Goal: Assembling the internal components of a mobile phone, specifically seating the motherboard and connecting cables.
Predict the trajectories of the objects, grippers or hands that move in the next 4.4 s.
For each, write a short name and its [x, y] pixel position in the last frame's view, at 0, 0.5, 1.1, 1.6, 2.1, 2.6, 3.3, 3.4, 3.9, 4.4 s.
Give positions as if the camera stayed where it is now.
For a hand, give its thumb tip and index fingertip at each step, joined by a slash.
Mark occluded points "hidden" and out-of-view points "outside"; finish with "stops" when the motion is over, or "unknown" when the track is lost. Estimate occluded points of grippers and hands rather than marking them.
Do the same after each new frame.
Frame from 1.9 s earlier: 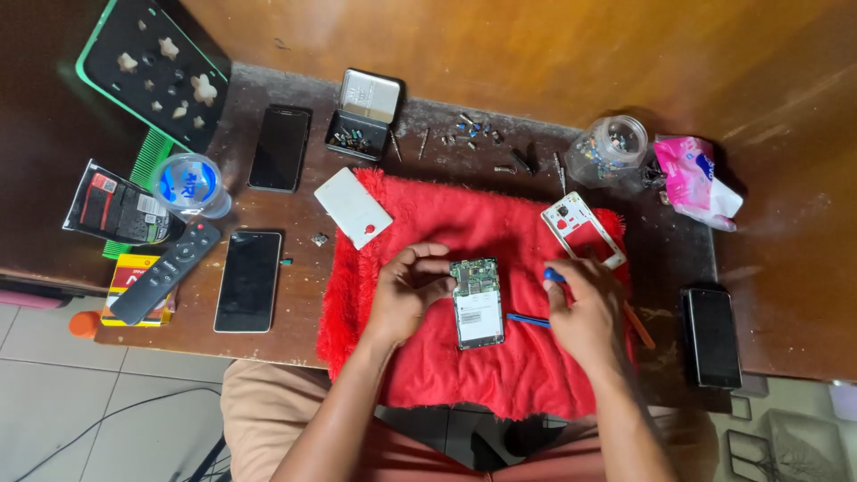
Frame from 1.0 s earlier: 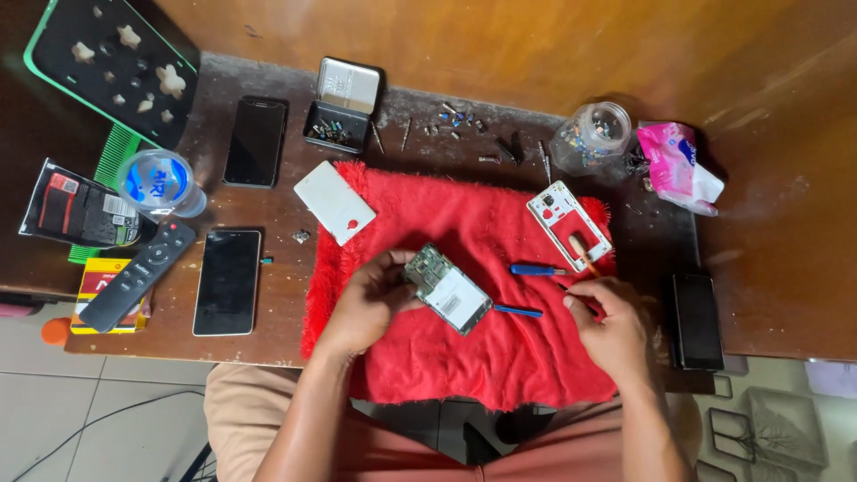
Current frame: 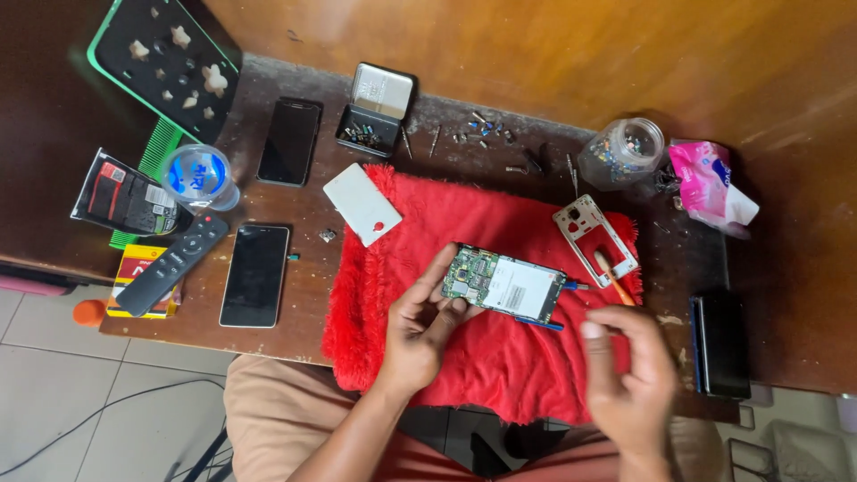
left hand: [462, 304]/[448, 250] [475, 309]/[461, 252] [477, 310]/[464, 257] [476, 312]/[464, 258] [477, 311]/[468, 260] [477, 313]/[468, 259] [478, 311]/[468, 259] [476, 312]/[466, 260] [482, 323]/[468, 259] [477, 315]/[466, 260]
right hand: [593, 329]/[593, 316] [491, 302]/[490, 300] [496, 305]/[495, 300] [493, 306]/[493, 303] [491, 307]/[490, 306] [489, 310]/[487, 314] stops

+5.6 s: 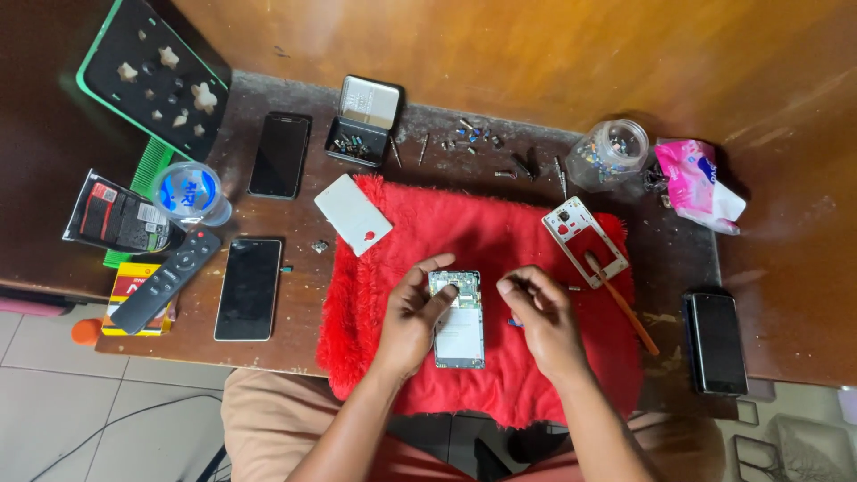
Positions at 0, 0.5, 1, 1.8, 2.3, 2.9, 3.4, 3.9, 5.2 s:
opened phone body with green motherboard: [458, 319] [460, 330] [460, 333] [459, 338] [458, 343] [456, 345] [459, 345] [459, 351] [457, 354]
left hand: [457, 289]/[456, 253] [469, 304]/[467, 263] [469, 305]/[467, 262] [479, 317]/[470, 270] [480, 324]/[473, 282] [479, 325]/[472, 300] [478, 325]/[473, 302] [475, 329]/[473, 308] [470, 330]/[475, 290]
right hand: [505, 288]/[501, 287] [488, 299]/[491, 287] [490, 302]/[489, 290] [489, 311]/[492, 299] [488, 320]/[492, 311] stops

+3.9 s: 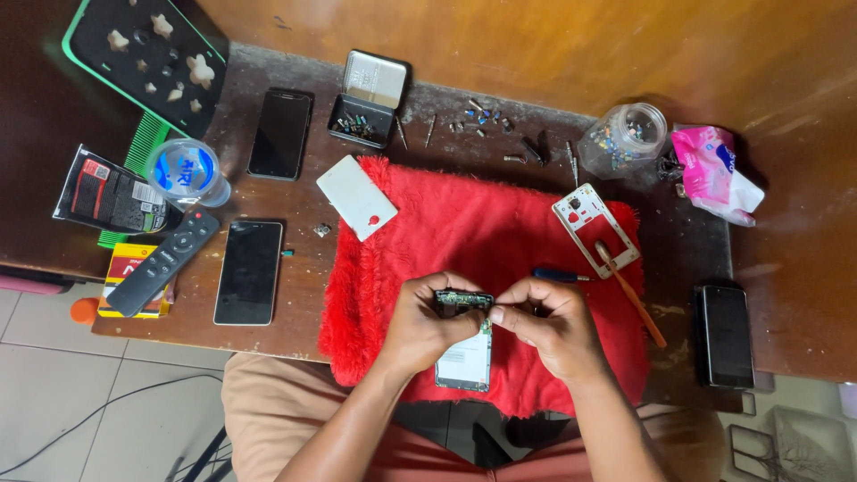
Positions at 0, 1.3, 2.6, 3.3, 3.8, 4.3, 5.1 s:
left hand: [482, 319]/[480, 297] [477, 320]/[483, 279] [483, 319]/[486, 280] [484, 323]/[485, 285] [490, 324]/[480, 292] [487, 326]/[475, 293] [485, 327]/[465, 284]
right hand: [490, 313]/[494, 303] [493, 314]/[497, 306] [500, 315]/[507, 304] [495, 314]/[502, 303] [496, 319]/[501, 311] [490, 322]/[495, 319] [505, 325]/[501, 316]

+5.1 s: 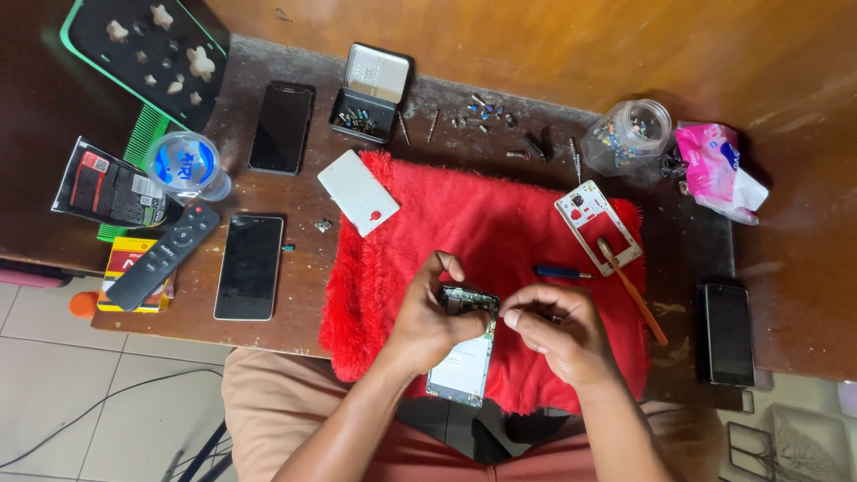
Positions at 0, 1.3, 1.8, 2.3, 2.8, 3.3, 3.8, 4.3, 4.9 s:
left hand: [487, 323]/[466, 281] [492, 322]/[485, 284] [491, 320]/[482, 282] [493, 321]/[479, 284] [494, 323]/[484, 290] [496, 324]/[489, 291] [501, 331]/[491, 304] [499, 329]/[489, 303] [497, 332]/[483, 310]

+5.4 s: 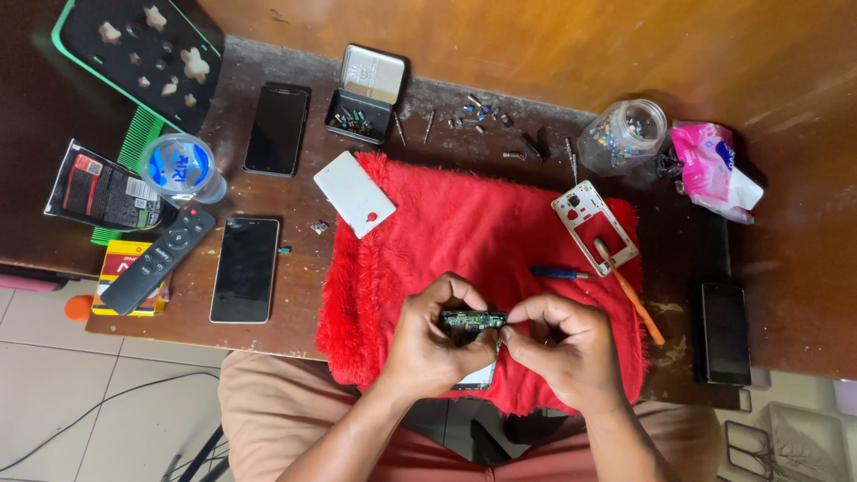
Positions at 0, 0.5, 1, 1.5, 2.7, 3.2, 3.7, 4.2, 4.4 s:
left hand: [494, 336]/[484, 317] [488, 327]/[475, 308] [494, 322]/[479, 305] [486, 320]/[476, 291] [475, 307]/[481, 280] [474, 302]/[491, 282] stops
right hand: [509, 333]/[510, 325] [501, 326]/[504, 317] [506, 321]/[506, 315] [502, 326]/[505, 318] [529, 321]/[524, 316] [504, 319]/[510, 324] [504, 316]/[510, 321] [499, 313]/[507, 319] [507, 316]/[510, 313]

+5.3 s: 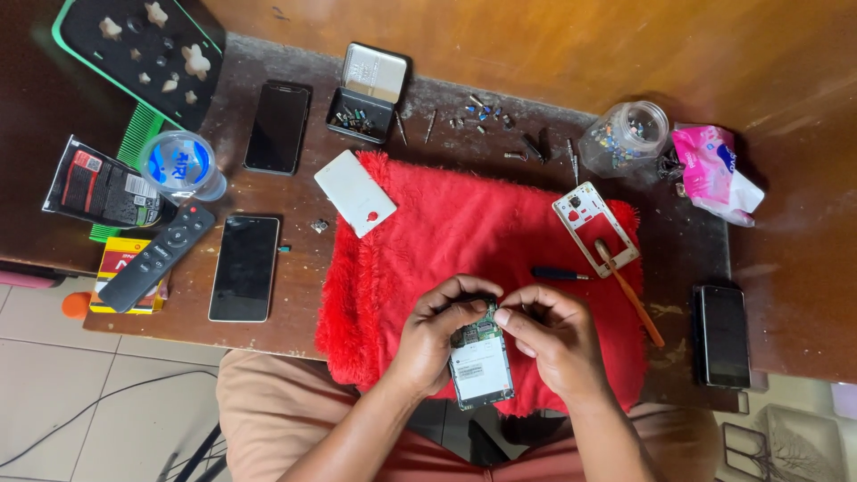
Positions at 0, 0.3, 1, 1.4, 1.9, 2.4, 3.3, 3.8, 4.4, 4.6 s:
left hand: [483, 309]/[496, 292] [485, 310]/[498, 294] [481, 320]/[495, 296] [487, 329]/[494, 296] [488, 331]/[492, 298] [495, 328]/[498, 299] [499, 327]/[502, 301] [501, 333]/[499, 308] stops
right hand: [500, 318]/[506, 312] [501, 317]/[506, 315] [498, 320]/[505, 318] [504, 326]/[504, 319] [502, 326]/[505, 318] [506, 325]/[511, 321] [505, 326]/[511, 323] [504, 331]/[512, 334] stops

